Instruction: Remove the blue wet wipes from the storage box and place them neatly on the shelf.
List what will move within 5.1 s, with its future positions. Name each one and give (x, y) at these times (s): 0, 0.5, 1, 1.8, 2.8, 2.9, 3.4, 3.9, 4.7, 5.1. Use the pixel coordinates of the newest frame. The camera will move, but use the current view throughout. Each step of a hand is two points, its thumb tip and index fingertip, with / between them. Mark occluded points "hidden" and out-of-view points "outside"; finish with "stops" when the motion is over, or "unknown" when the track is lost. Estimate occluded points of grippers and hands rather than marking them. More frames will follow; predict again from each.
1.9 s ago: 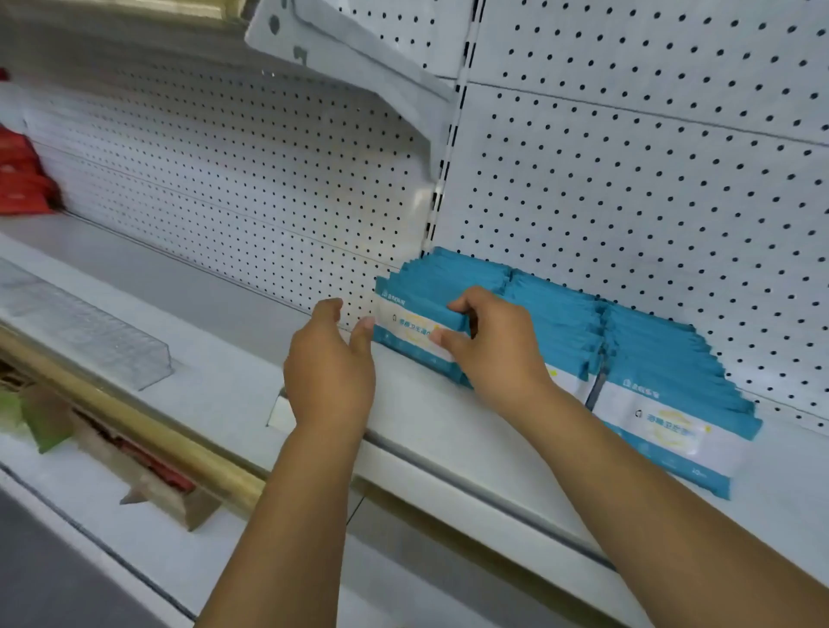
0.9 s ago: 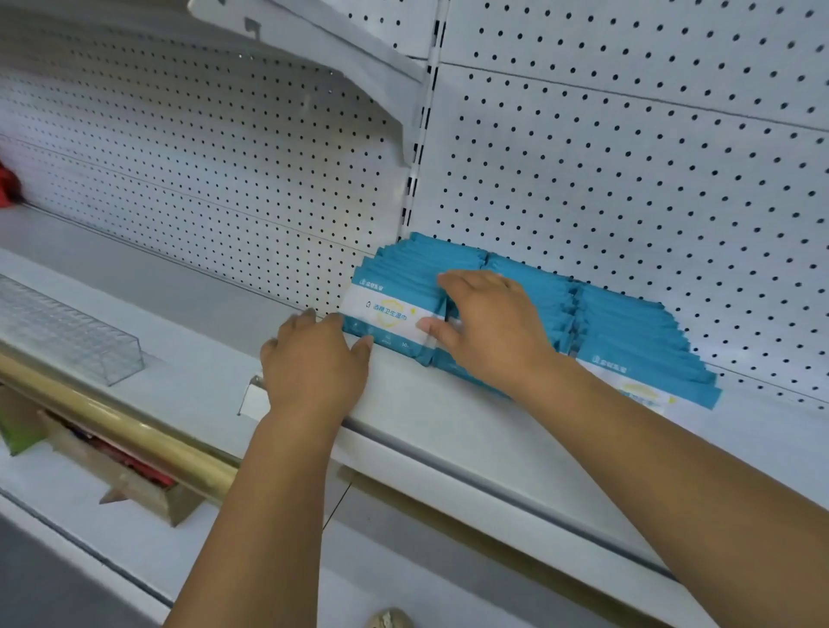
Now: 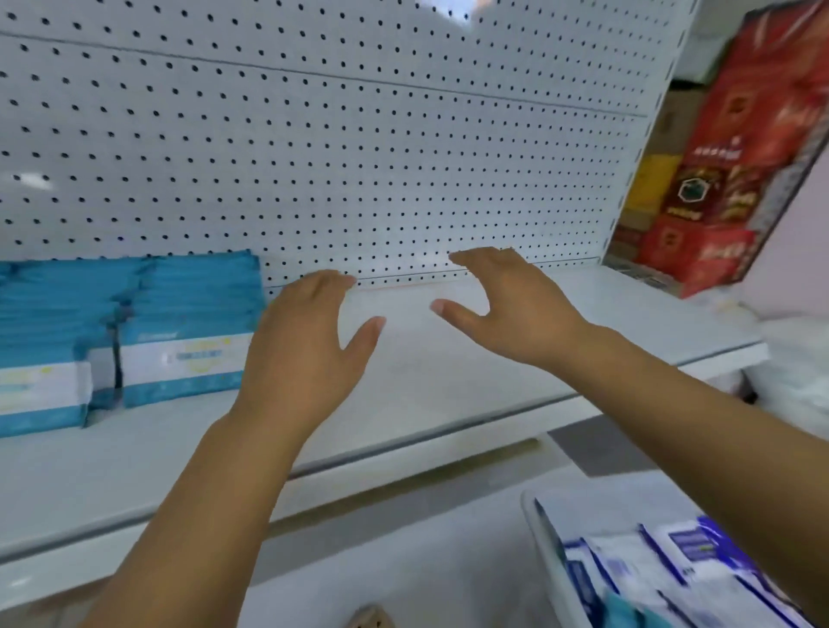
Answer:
teal wet wipes pack: hidden outside outside outside (777, 572) (780, 535) (616, 358) (311, 290) (175, 303) (185, 275)
teal wet wipes pack: hidden outside outside outside (706, 529) (708, 493) (537, 317) (232, 264) (50, 299) (31, 336)
teal wet wipes pack: hidden outside outside outside (696, 464) (704, 426) (557, 272) (226, 223) outside outside
left hand: (381, 316)/(352, 279) (611, 460)/(604, 417) (637, 584)/(597, 513) (618, 590)/(585, 524) (699, 490)/(634, 457) (709, 461)/(649, 433) (577, 328)/(557, 304) (269, 274)/(250, 246) (104, 305)/(52, 283) (49, 327)/outside
right hand: (436, 298)/(452, 252) (708, 453)/(726, 420) outside outside (722, 479)/(731, 489) (726, 441)/(738, 454) (582, 267)/(588, 299) (319, 175)/(326, 229) (229, 284)/(242, 273) (239, 257)/(253, 252)

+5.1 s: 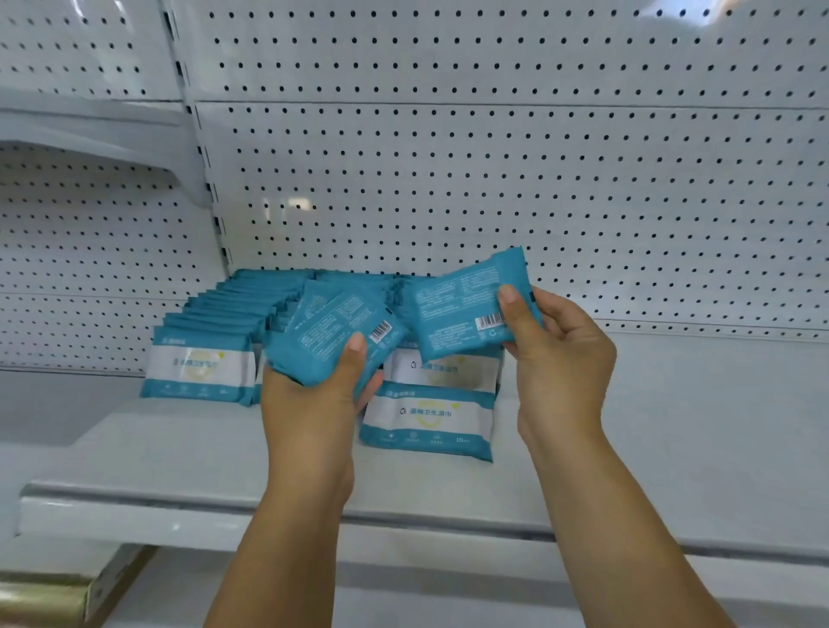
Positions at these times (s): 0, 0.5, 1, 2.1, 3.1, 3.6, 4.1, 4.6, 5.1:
teal wet wipes pack: (469, 307) (339, 343) (366, 342) (448, 424) (431, 399) (421, 382) (387, 389) stops
teal wet wipes pack: (337, 337) (291, 345) (333, 302) (296, 341) (297, 340) (283, 340) (312, 332) (329, 299) (298, 296)
teal wet wipes pack: (308, 304) (311, 297) (313, 290) (273, 302) (275, 301) (261, 308) (302, 287) (271, 335) (243, 315)
left hand: (358, 335)/(327, 312) (359, 314)/(348, 309) (348, 333)/(329, 311) (325, 336)/(278, 316) (324, 336)/(280, 314) (310, 337)/(270, 315) (316, 337)/(297, 309) (284, 312)/(293, 308) (274, 322)/(267, 299)
right hand: (506, 293)/(516, 288) (416, 311)/(393, 316) (417, 323)/(422, 328) (427, 393)/(425, 382) (425, 420)/(425, 348) (413, 405)/(427, 332) (369, 331)/(380, 330) (348, 323)/(360, 316) (362, 309)/(377, 306)

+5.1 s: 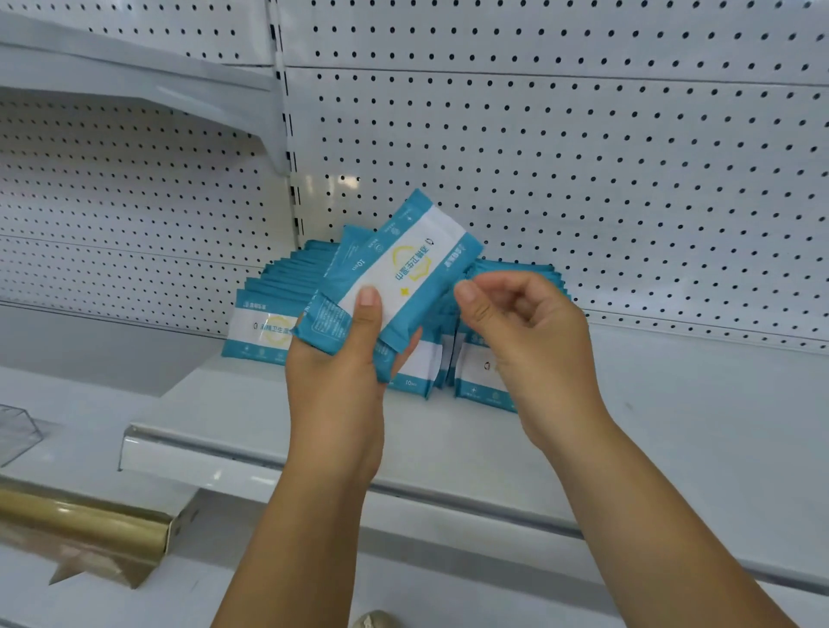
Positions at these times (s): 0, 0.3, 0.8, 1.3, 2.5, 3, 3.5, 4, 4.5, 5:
teal wet wipes pack: (404, 269) (461, 286) (393, 336) (366, 359) (412, 375) stops
teal wet wipes pack: (339, 285) (362, 304) (280, 328) (259, 325) (430, 293) (408, 293) (440, 281) (394, 327) (356, 373) (292, 345)
left hand: (371, 295)/(361, 270) (397, 305)/(378, 285) (252, 317)/(252, 310) (231, 312)/(236, 318) (401, 296)/(387, 279) (384, 289)/(414, 278) (425, 308)/(406, 295) (347, 312)/(350, 302) (288, 321)/(296, 320) (221, 348)/(192, 341)
right hand: (462, 289)/(471, 287) (477, 293)/(473, 292) (395, 320)/(408, 297) (366, 364)/(373, 310) (465, 270)/(478, 278) (478, 272)/(484, 264) (462, 293)/(462, 290) (431, 299)/(435, 303) (327, 354)/(340, 336) (279, 334)/(305, 328)

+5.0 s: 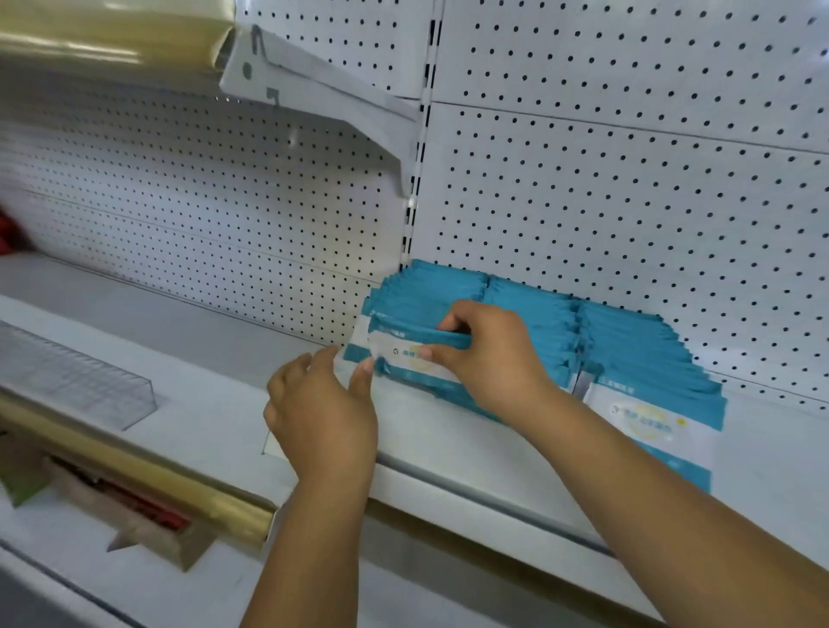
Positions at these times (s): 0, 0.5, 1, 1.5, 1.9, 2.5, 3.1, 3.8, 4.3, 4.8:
teal wet wipes pack: (417, 359) (415, 369) (404, 352) (385, 339) (393, 345) stops
left hand: (365, 352)/(330, 341) (352, 367)/(332, 358) (354, 362)/(332, 358) (342, 369)/(328, 367) (378, 365)/(346, 352) outside/(772, 389) outside outside outside outside
right hand: (419, 347)/(446, 345) (415, 376)/(440, 328) (407, 362)/(413, 319) (382, 366)/(394, 306) (463, 379)/(463, 309) outside unknown

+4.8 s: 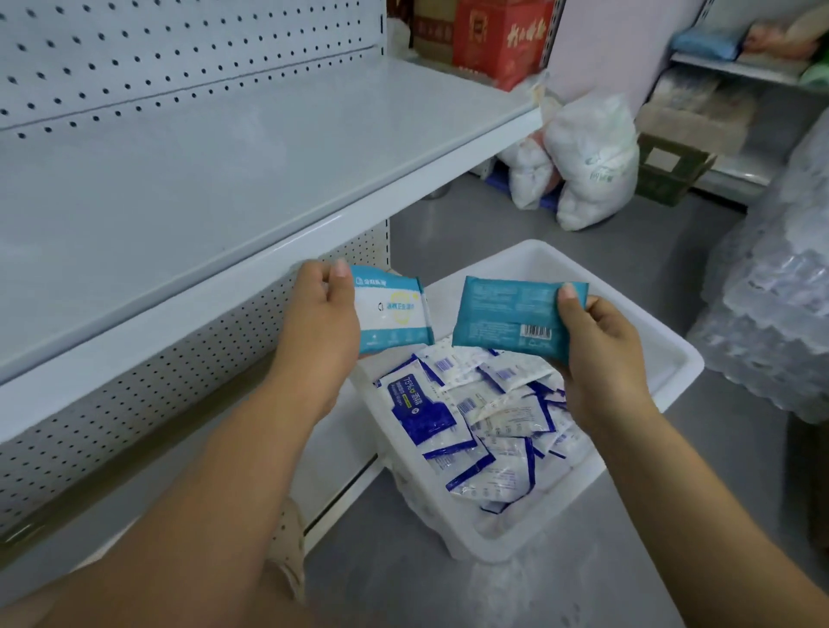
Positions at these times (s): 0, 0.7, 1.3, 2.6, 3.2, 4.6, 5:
teal wet wipes pack: (389, 311) outside outside outside hidden outside outside
left hand: (337, 257)/(353, 274) outside outside unknown
right hand: (565, 288)/(552, 302) outside outside outside outside outside outside

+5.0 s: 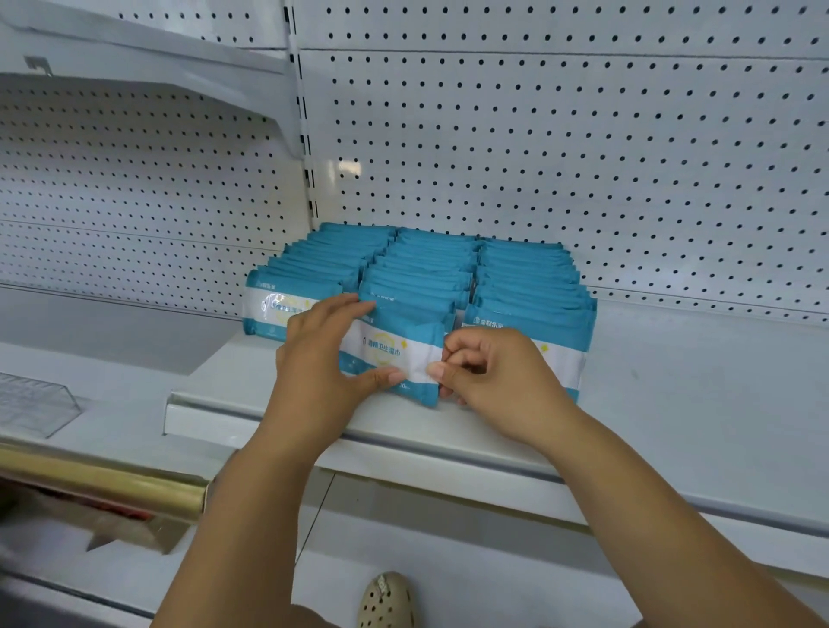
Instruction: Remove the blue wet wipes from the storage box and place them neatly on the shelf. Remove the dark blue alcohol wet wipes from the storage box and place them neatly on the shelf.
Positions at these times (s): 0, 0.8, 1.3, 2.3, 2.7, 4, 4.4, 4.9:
teal wet wipes pack: (395, 352) (407, 341) (406, 329) (406, 329) (406, 329) hidden hidden hidden
left hand: (403, 371)/(370, 298) (421, 353)/(415, 276) (442, 355)/(427, 275) (330, 329)/(320, 260) (354, 325)/(338, 259) outside outside outside
right hand: (432, 369)/(441, 374) (484, 364)/(501, 281) (494, 371)/(511, 276) (394, 346)/(406, 268) (424, 332)/(446, 260) outside outside outside

